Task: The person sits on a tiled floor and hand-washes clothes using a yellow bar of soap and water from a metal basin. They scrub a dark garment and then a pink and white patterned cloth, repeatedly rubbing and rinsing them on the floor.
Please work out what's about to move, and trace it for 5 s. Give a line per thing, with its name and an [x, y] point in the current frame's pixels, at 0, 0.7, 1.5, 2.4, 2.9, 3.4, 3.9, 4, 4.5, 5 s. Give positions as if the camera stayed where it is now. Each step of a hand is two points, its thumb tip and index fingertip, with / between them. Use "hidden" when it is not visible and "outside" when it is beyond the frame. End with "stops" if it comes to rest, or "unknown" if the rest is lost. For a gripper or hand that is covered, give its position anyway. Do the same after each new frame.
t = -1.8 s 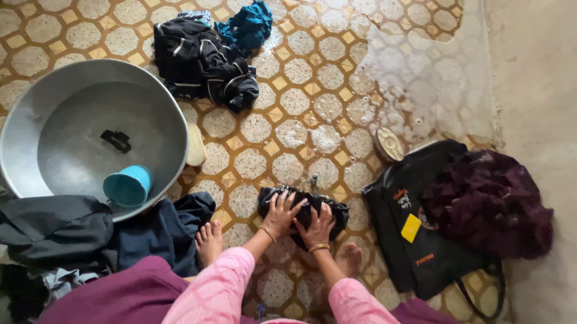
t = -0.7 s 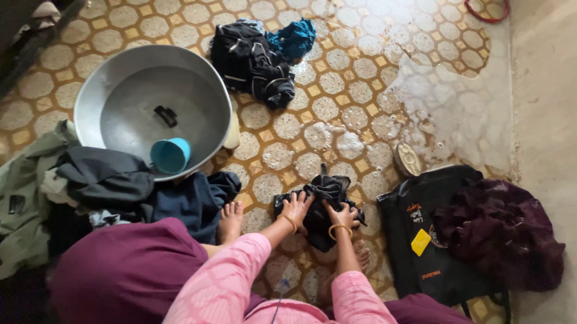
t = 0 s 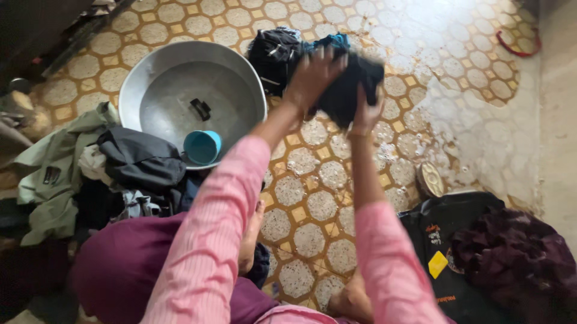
black wet garment: [344, 86] [286, 74] stops
dark navy shorts: [191, 187] [201, 187] [401, 163] [375, 183] [389, 174] [361, 188] [393, 197] [391, 185] [377, 169] [401, 168]
left hand: [324, 71]/[345, 53] [265, 162]/[265, 156] [337, 173]/[340, 168] [345, 208]/[341, 205] [353, 172]/[349, 159] [387, 157]/[381, 146] [371, 167]/[383, 143] [368, 153]/[377, 131] [336, 140]/[348, 117] [367, 110]/[366, 106]
right hand: [361, 88]/[371, 84] [333, 172]/[346, 149] [365, 202]/[369, 198] [348, 203]/[354, 200] [369, 167]/[365, 159] [370, 172]/[377, 162] [395, 163]/[403, 156] [394, 178]/[403, 160] [411, 182]/[426, 174] [452, 157]/[456, 152]

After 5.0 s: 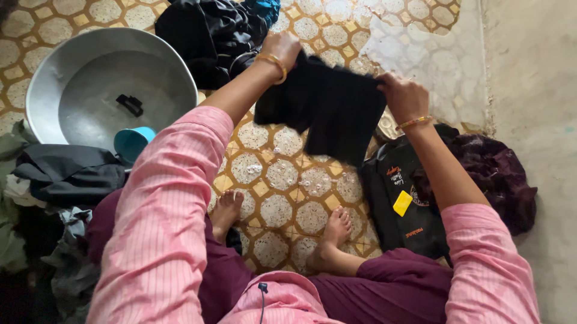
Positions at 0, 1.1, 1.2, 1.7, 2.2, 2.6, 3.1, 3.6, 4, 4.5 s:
dark navy shorts: [323, 106] [312, 123] [314, 123] [307, 145] stops
left hand: [292, 58]/[290, 54] [287, 159]/[287, 161] [286, 158]/[288, 158] [273, 166]/[273, 166] [272, 160]/[270, 158] [281, 167]/[289, 160] [287, 158]/[286, 153] [293, 165]/[297, 164] [288, 166]/[290, 164] [293, 169]/[294, 166]
right hand: [379, 87]/[381, 80] [309, 173]/[306, 170] [307, 173]/[305, 169] [296, 185]/[301, 186] [291, 189]/[295, 179] [293, 186]/[296, 180] [292, 170]/[295, 164] [295, 168]/[301, 167] [311, 168]/[314, 166] [296, 170]/[301, 170]

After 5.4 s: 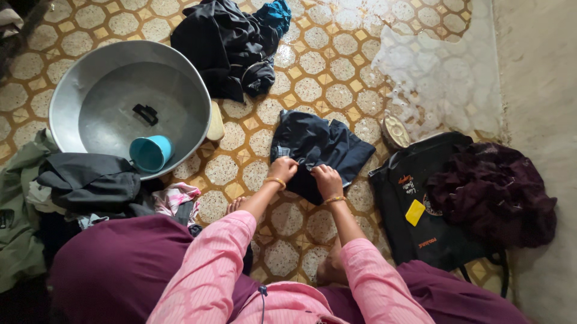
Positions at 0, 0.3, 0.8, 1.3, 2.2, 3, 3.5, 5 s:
dark navy shorts: [320, 153] [322, 154] [321, 153] [319, 154] [312, 166] [314, 172] [313, 175] [311, 169]
left hand: [296, 164]/[296, 165] [304, 173]/[305, 171] [302, 174]/[304, 176] [280, 173]/[289, 165] [295, 123]/[293, 124] [303, 169]/[301, 156] [311, 161]/[302, 162] [300, 127]/[304, 124]
right hand: [312, 173]/[314, 172] [307, 177]/[309, 176] [310, 175]/[316, 175] [311, 189]/[319, 182] [304, 184]/[324, 163] stops

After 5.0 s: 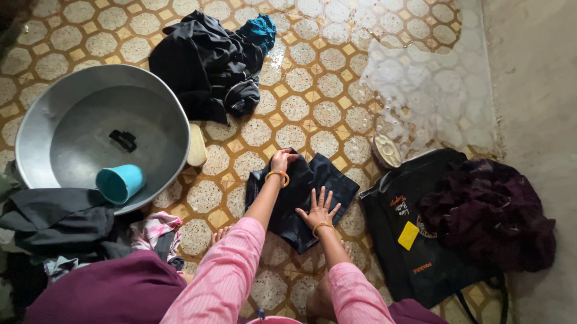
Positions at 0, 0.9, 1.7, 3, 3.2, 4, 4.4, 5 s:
dark navy shorts: [299, 196] [302, 193] [298, 175] [292, 169] stops
yellow soap bar: [408, 235] [408, 235] [408, 235] [408, 235] [408, 235] [406, 226] [405, 221] [412, 191]
left hand: [288, 148]/[292, 145] [303, 129]/[302, 120] [285, 178]/[277, 157] [142, 139]/[155, 142] [218, 133]/[240, 135] [289, 196]/[286, 180] [279, 202]/[271, 177] [211, 128]/[204, 130]
right hand: [294, 210]/[314, 187] [294, 210]/[314, 187] [296, 186]/[316, 171] [323, 163]/[313, 164] [320, 162]/[307, 161] [382, 183]/[386, 191] [395, 216]/[408, 222] [421, 184]/[414, 180]

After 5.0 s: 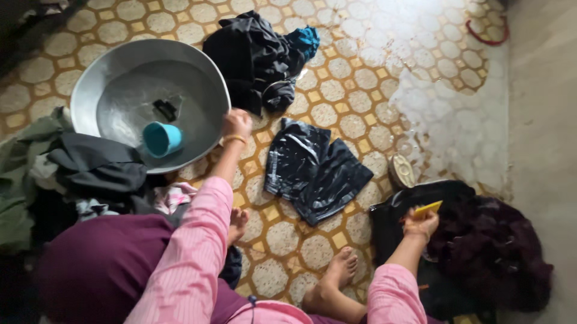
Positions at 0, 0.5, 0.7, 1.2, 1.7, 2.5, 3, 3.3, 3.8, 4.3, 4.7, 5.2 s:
yellow soap bar: [427, 209] [340, 191] [318, 198] [331, 193] [354, 178] [327, 172] [354, 160] [333, 187] [326, 180] [317, 171] [283, 166] [269, 154]
left hand: [248, 116]/[241, 116] [257, 129]/[257, 136] [325, 179]/[321, 179] [297, 207]/[288, 177] [298, 207]/[288, 178] [298, 206]/[288, 178] [298, 206]/[288, 178] [297, 205]/[288, 176] [225, 93]/[227, 93] [224, 98]/[231, 104] [277, 165]/[267, 152] [274, 173]/[261, 156]
right hand: [436, 204]/[429, 199] [359, 180]/[342, 175] [334, 179]/[319, 176] [318, 199]/[325, 189] [340, 184]/[349, 175] [319, 183]/[316, 171] [348, 159]/[344, 158] [313, 190]/[316, 178] [325, 181]/[330, 177] [315, 168]/[315, 165] [283, 170]/[284, 169] [269, 165]/[264, 150]

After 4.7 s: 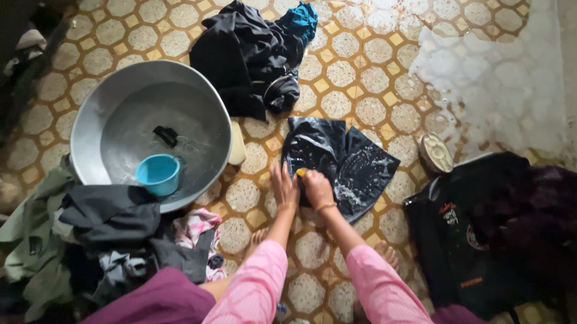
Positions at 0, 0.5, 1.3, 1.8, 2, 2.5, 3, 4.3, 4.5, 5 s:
dark navy shorts: [338, 167] [338, 167] [338, 167] [338, 167] [338, 167] [338, 167] [338, 167] [356, 108] [390, 103] [357, 159]
yellow soap bar: [303, 174] [286, 164] [332, 130] [331, 134] [308, 165] [319, 174] [352, 152] [382, 208] stops
left hand: [296, 173]/[284, 161] [295, 184]/[278, 168] [295, 183]/[280, 169] [293, 185]/[285, 169] [294, 186]/[284, 172] [296, 186]/[286, 171] [294, 184]/[285, 169] [390, 99]/[391, 77] [398, 147]/[428, 128] [292, 137]/[291, 127]
right hand: [305, 177]/[305, 175] [288, 175]/[280, 160] [321, 135]/[329, 122] [320, 144]/[325, 128] [285, 173]/[279, 158] [316, 184]/[311, 174] [346, 155]/[348, 144] [398, 196]/[402, 192] [399, 197]/[401, 192] [401, 194]/[396, 191]

